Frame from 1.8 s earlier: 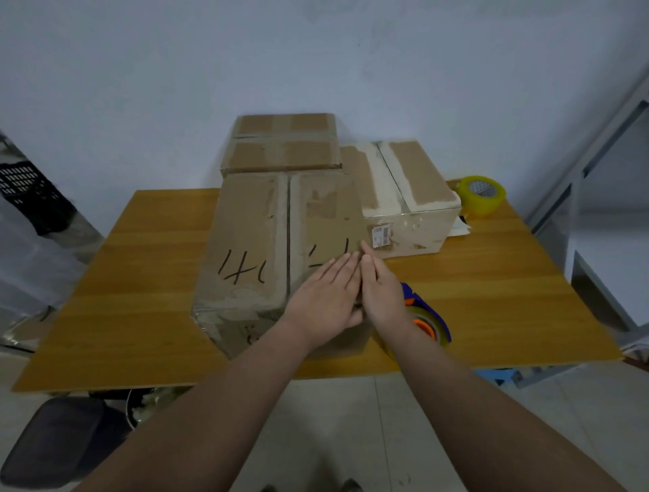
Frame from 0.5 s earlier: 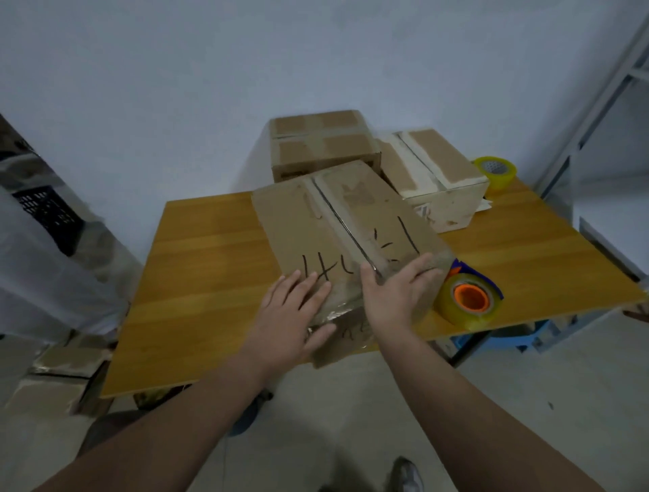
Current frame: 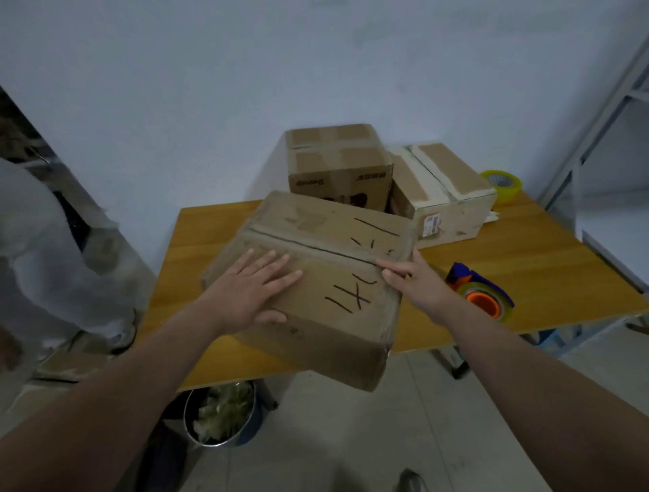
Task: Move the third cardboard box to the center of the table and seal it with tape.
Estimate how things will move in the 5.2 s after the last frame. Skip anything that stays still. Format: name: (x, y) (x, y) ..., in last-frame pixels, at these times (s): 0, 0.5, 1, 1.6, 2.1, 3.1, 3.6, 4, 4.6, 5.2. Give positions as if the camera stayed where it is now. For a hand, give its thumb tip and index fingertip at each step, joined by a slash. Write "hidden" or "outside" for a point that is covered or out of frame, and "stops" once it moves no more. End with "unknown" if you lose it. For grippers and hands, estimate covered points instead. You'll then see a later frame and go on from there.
brown cardboard box with black handwriting: (314, 279) (330, 269) (326, 273) (346, 273) (372, 251) stops
blue and orange tape dispenser with tape roll: (481, 296) (481, 296) (481, 296) (481, 296) (474, 301) (518, 240) (434, 261) (433, 270) (402, 269) (397, 267)
left hand: (289, 311)/(300, 264) (350, 307)/(328, 274) (259, 322)/(281, 279) (400, 339)/(396, 296) (428, 290)/(418, 254) (437, 186)/(454, 232) (370, 228)/(375, 242) (291, 272)/(290, 295) (294, 282)/(274, 297) (305, 296)/(292, 311)
right hand: (381, 268)/(374, 254) (384, 276)/(398, 261) (395, 263)/(399, 244) (432, 259)/(422, 250) (483, 291)/(491, 270) (530, 246)/(548, 180) (433, 267)/(421, 204) (423, 282)/(396, 234) (388, 281)/(361, 249) (380, 276)/(354, 257)

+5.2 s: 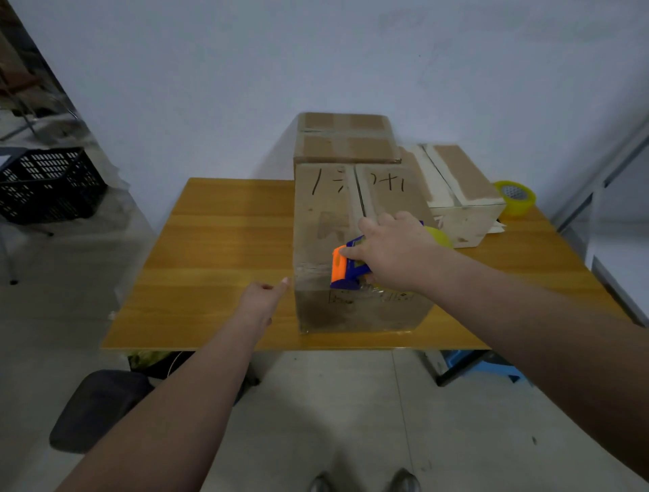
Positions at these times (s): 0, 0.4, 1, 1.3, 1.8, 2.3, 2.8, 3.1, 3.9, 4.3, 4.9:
blue and orange tape dispenser with tape roll: (380, 261) (381, 261) (382, 263) (382, 264) (378, 260) (374, 257) (386, 259) (400, 253) (514, 256) (525, 257) (623, 264)
left hand: (287, 277)/(274, 290) (291, 285)/(292, 300) (257, 306)/(270, 275) (296, 290)/(300, 285) (306, 294)/(310, 244) (308, 287)/(316, 260) (319, 288)/(319, 244) (316, 279)/(318, 241) (376, 280)/(374, 233) (417, 271)/(414, 235) (424, 274)/(408, 235)
right hand: (360, 267)/(337, 245) (359, 264)/(340, 245) (360, 268)/(339, 243) (360, 269)/(338, 244) (360, 267)/(337, 244) (357, 265)/(338, 247) (369, 262)/(335, 243) (372, 262)/(346, 245) (457, 274)/(434, 243) (458, 275)/(436, 244) (545, 278)/(519, 239)

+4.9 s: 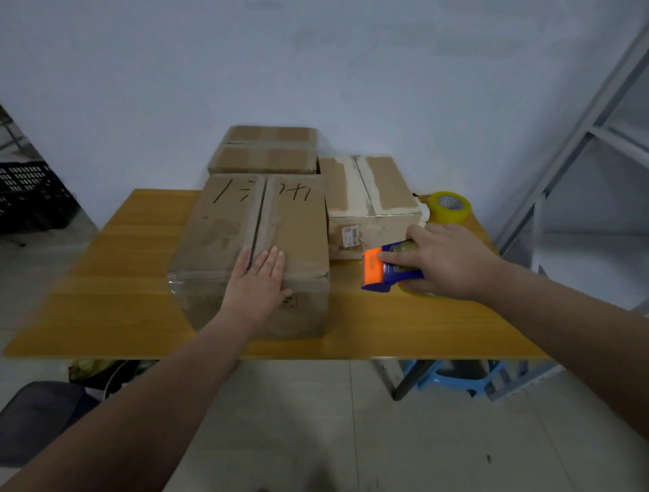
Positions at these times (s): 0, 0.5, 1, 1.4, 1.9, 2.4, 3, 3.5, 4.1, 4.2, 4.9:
blue and orange tape dispenser with tape roll: (404, 267) (409, 271) (408, 287) (391, 292) (408, 322) (371, 313) stops
left hand: (294, 281)/(283, 243) (339, 284)/(334, 246) (330, 280)/(331, 247) (335, 279)/(333, 248) (333, 279)/(330, 248) (335, 283)/(327, 258) (338, 287)/(325, 264) (318, 299)/(316, 253) (300, 294)/(298, 252) (301, 295)/(298, 253) (294, 305)/(297, 257)
right hand: (398, 284)/(376, 246) (398, 284)/(377, 246) (409, 312)/(390, 275) (374, 298)/(355, 273) (394, 325)/(384, 310) (364, 295)/(379, 292) (363, 255)/(359, 271) (342, 287)/(349, 281) (339, 289)/(334, 277) (331, 298)/(329, 275) (284, 314)/(332, 285)

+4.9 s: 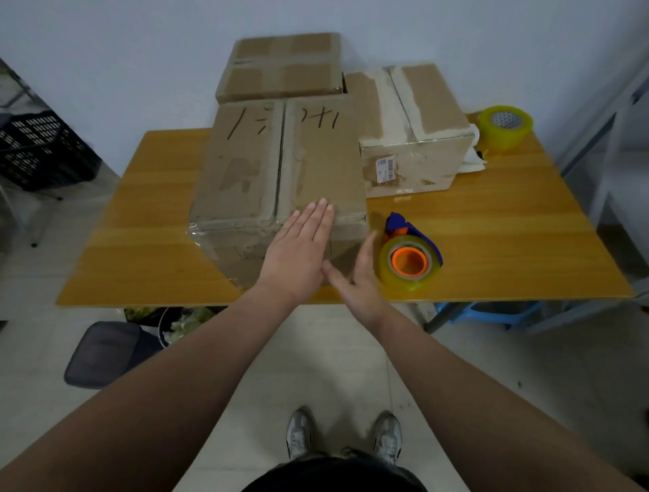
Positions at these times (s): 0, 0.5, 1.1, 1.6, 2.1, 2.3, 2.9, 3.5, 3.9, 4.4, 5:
left hand: (329, 252)/(329, 197) (325, 245)/(330, 194) (327, 246)/(332, 195) (327, 250)/(328, 203) (245, 245)/(251, 208) (209, 257)/(213, 222) (225, 213)/(244, 192) (239, 247)/(237, 183) (271, 226)/(276, 180) (294, 226)/(294, 178) (353, 222)/(350, 173)
right hand: (319, 263)/(370, 228) (356, 241)/(356, 190) (353, 227)/(341, 195) (330, 253)/(331, 199) (332, 257)/(323, 202) (337, 257)/(330, 203) (228, 190)/(249, 171) (232, 243)/(247, 194) (298, 210)/(309, 182) (319, 224)/(315, 188) (353, 180)/(355, 164)

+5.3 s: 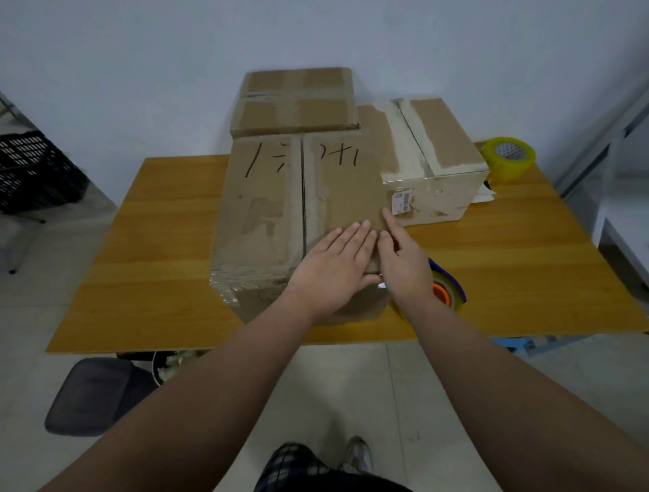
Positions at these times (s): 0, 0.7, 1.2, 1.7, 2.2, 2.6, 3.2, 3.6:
brown cardboard box with black handwriting: (301, 226) (304, 237) (258, 272) (133, 284) (72, 268) (99, 204) (149, 138) (153, 131)
left hand: (380, 275)/(371, 227) (236, 282)/(234, 246) (163, 352)/(192, 317) (128, 391)/(146, 332) (143, 320)/(136, 268) (174, 232)/(167, 195) (206, 176)/(204, 148) (210, 159)/(212, 137)
right hand: (384, 230)/(383, 206) (374, 239)/(409, 236) (299, 275)/(343, 255) (163, 307)/(202, 267) (145, 268)/(162, 252) (231, 209)/(233, 210) (233, 174)/(237, 167) (241, 168)/(243, 161)

